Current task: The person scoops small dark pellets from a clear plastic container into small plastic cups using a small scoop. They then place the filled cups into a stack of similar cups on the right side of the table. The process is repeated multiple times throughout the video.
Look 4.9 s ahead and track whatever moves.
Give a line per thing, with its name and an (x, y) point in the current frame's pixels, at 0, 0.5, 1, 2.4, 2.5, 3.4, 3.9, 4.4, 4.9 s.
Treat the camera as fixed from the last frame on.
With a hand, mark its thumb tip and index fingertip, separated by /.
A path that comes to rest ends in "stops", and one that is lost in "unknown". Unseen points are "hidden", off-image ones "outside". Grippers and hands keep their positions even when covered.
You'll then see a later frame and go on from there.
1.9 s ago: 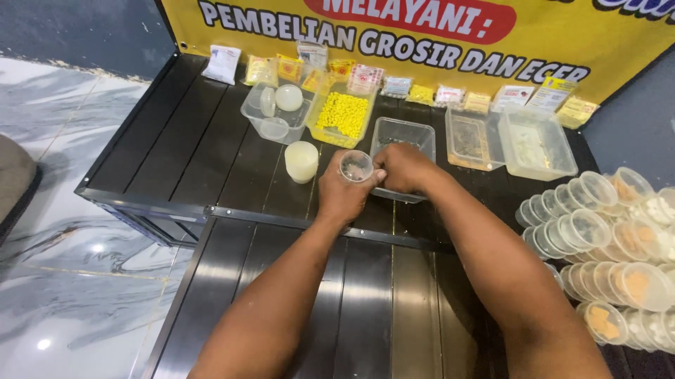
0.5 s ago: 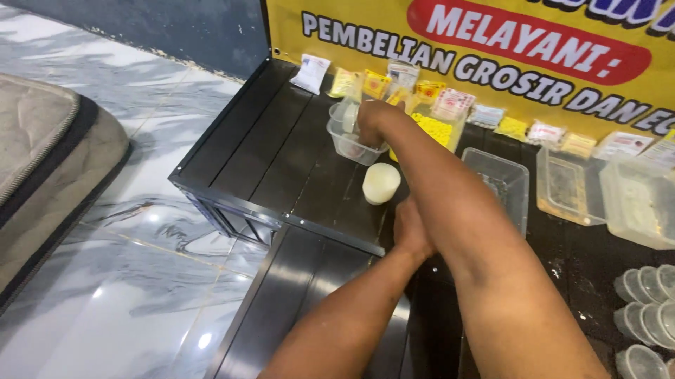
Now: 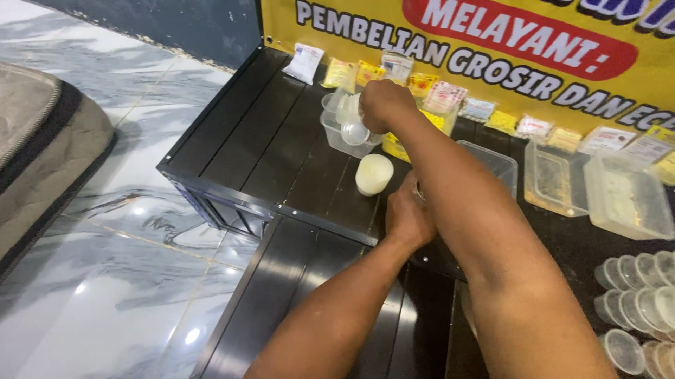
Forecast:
small clear plastic cup: (421, 191) (431, 188) (431, 190) (441, 201) (440, 199) (446, 200) (447, 201) (443, 202) (440, 204)
round clear plastic lid: (355, 131) (392, 92) (457, 189) (440, 195) (440, 194) (448, 199) (448, 200) (444, 200) (440, 202)
left hand: (440, 198)/(430, 180) (459, 195)/(434, 179) (457, 198)/(437, 177) (462, 211)/(442, 185) (465, 213)/(444, 184) (434, 178)/(435, 182) (438, 177)/(440, 185) (438, 180)/(440, 186) (433, 182)/(431, 184)
right hand: (364, 119)/(366, 115) (393, 100)/(389, 100) (465, 171)/(464, 167) (449, 187)/(443, 186) (452, 186)/(444, 184) (456, 187)/(452, 180) (450, 192)/(449, 181) (443, 194)/(442, 183) (450, 194)/(444, 185)

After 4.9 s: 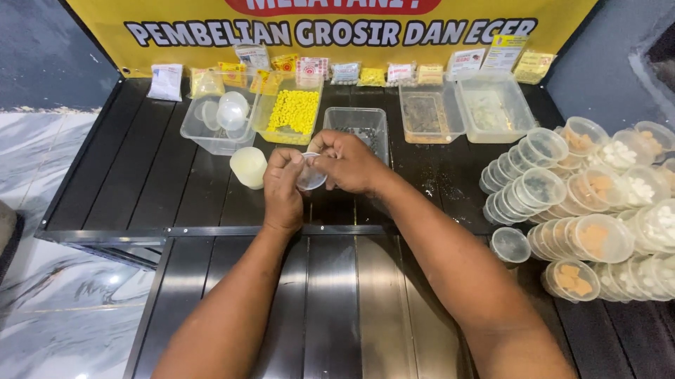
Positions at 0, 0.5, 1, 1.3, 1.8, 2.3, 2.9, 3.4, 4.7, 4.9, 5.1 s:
small clear plastic cup: (310, 174) (318, 170) (315, 171) (313, 165) (314, 173) (375, 215) (512, 244) (510, 244) (497, 244) stops
round clear plastic lid: (310, 172) (318, 168) (315, 168) (313, 163) (314, 169) (374, 211) (511, 240) (512, 240) (504, 241) stops
small clear plastic cup: (248, 163) (248, 163) (248, 163) (248, 163) (248, 163) (248, 163) (248, 163) (248, 163) (242, 162) (236, 163) (231, 158)
left hand: (296, 156)/(297, 158) (304, 156)/(300, 159) (305, 156)/(304, 158) (296, 153)/(298, 154) (306, 155)/(306, 158) (361, 175)/(371, 198) (302, 153)/(307, 166) (298, 152)/(302, 164) (297, 172)/(294, 167) (301, 168)/(298, 161) (305, 167)/(303, 157)
right hand: (312, 161)/(308, 155) (320, 156)/(316, 151) (317, 161)/(314, 154) (317, 159)/(315, 151) (325, 203)/(318, 175) (377, 231)/(381, 223) (501, 261)/(515, 244) (504, 259)/(516, 243) (259, 177)/(258, 171) (246, 175)/(246, 170) (243, 162)/(242, 163)

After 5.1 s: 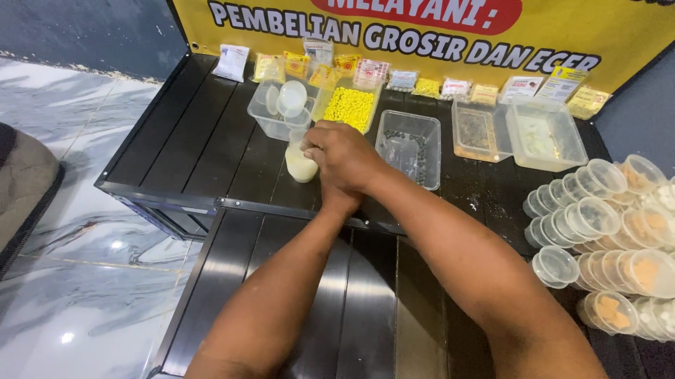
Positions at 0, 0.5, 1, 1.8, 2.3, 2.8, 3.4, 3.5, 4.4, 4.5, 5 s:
small clear plastic cup: (302, 143) (353, 161) (383, 178) (381, 177) (383, 175) (382, 177) (381, 175) (381, 176) (381, 175) (380, 175) (375, 170)
left hand: (357, 164)/(357, 154) (370, 169)/(352, 142) (400, 195)/(385, 166) (402, 187)/(381, 161) (402, 187)/(382, 158) (402, 187)/(382, 159) (402, 186)/(382, 160) (403, 189)/(384, 161) (399, 187)/(384, 160) (397, 186)/(383, 160) (388, 181)/(376, 157)
right hand: (309, 149)/(307, 150) (360, 176)/(364, 174) (425, 158)/(420, 156) (418, 190)/(422, 172) (411, 185)/(411, 179) (418, 146)/(410, 143) (408, 152)/(401, 145) (397, 151)/(388, 144) (383, 177)/(381, 172) (383, 176)/(381, 179) (383, 166)/(388, 185)

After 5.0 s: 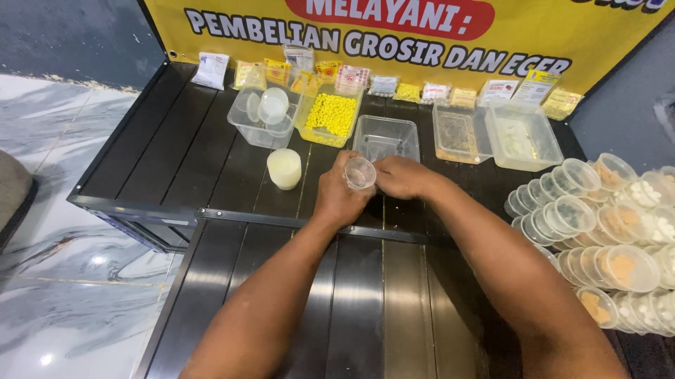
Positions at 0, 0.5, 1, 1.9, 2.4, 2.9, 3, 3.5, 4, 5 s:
small clear plastic cup: (359, 174) (338, 162) (332, 161) (341, 163) (340, 165) (338, 168) (338, 166) stops
left hand: (372, 185)/(359, 161) (360, 170)/(345, 152) (355, 172)/(337, 152) (354, 176)/(346, 154) (359, 179)/(350, 158) (360, 176)/(351, 161) (358, 176)/(350, 162) (362, 175)/(349, 156) (359, 168)/(343, 149) (360, 168)/(344, 152)
right hand: (367, 170)/(372, 188) (359, 162)/(377, 189) (354, 169)/(371, 182) (343, 133)/(358, 152) (324, 117)/(329, 142) (322, 117)/(325, 143) (323, 119)/(327, 142) (351, 119)/(354, 131) (361, 192)/(369, 183) (353, 199)/(376, 197)

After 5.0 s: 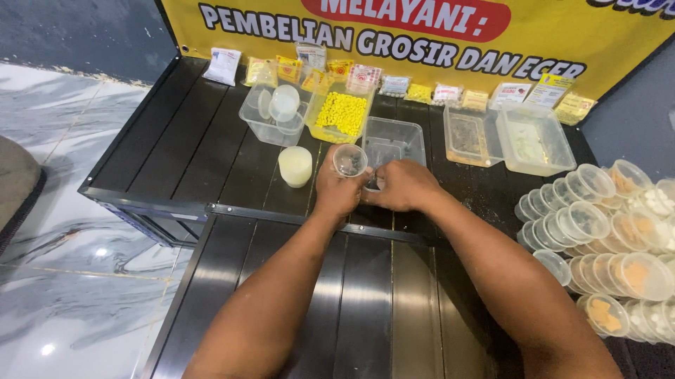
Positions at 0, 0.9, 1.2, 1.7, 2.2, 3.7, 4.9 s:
round clear plastic lid: (285, 102) (285, 102) (285, 102) (285, 102) (274, 104) (359, 165) (361, 155)
left hand: (370, 168)/(355, 151) (364, 178)/(360, 163) (366, 170)/(356, 155) (365, 165)/(347, 150) (361, 166)/(348, 158) (379, 173)/(360, 152) (347, 140)/(346, 150)
right hand: (362, 198)/(385, 197) (314, 138)/(346, 149) (333, 128)/(344, 137) (350, 147)/(347, 148) (276, 119)/(276, 97) (370, 157)/(367, 153) (367, 154)/(366, 146)

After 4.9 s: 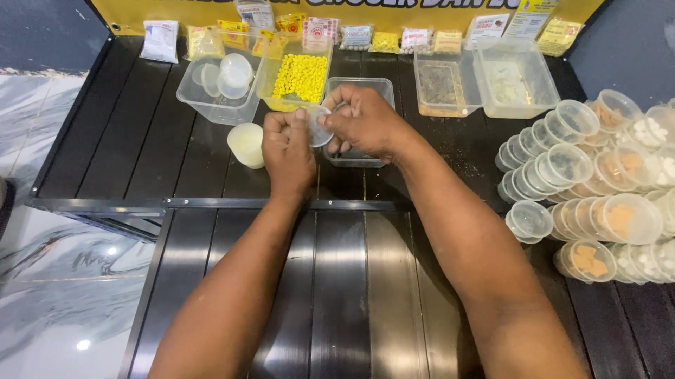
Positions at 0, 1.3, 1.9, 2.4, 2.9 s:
small clear plastic cup: (316, 128) (324, 134) (321, 136) (348, 166) (466, 184)
round clear plastic lid: (316, 125) (324, 132) (321, 134) (349, 162) (467, 180)
left hand: (297, 111)/(299, 122) (308, 120)/(306, 124) (314, 117)/(311, 120) (351, 142)/(359, 154) (384, 160)/(400, 167)
right hand: (322, 124)/(322, 114) (325, 126)/(323, 120) (324, 127)/(321, 117) (357, 189)/(363, 178) (471, 205)/(464, 204)

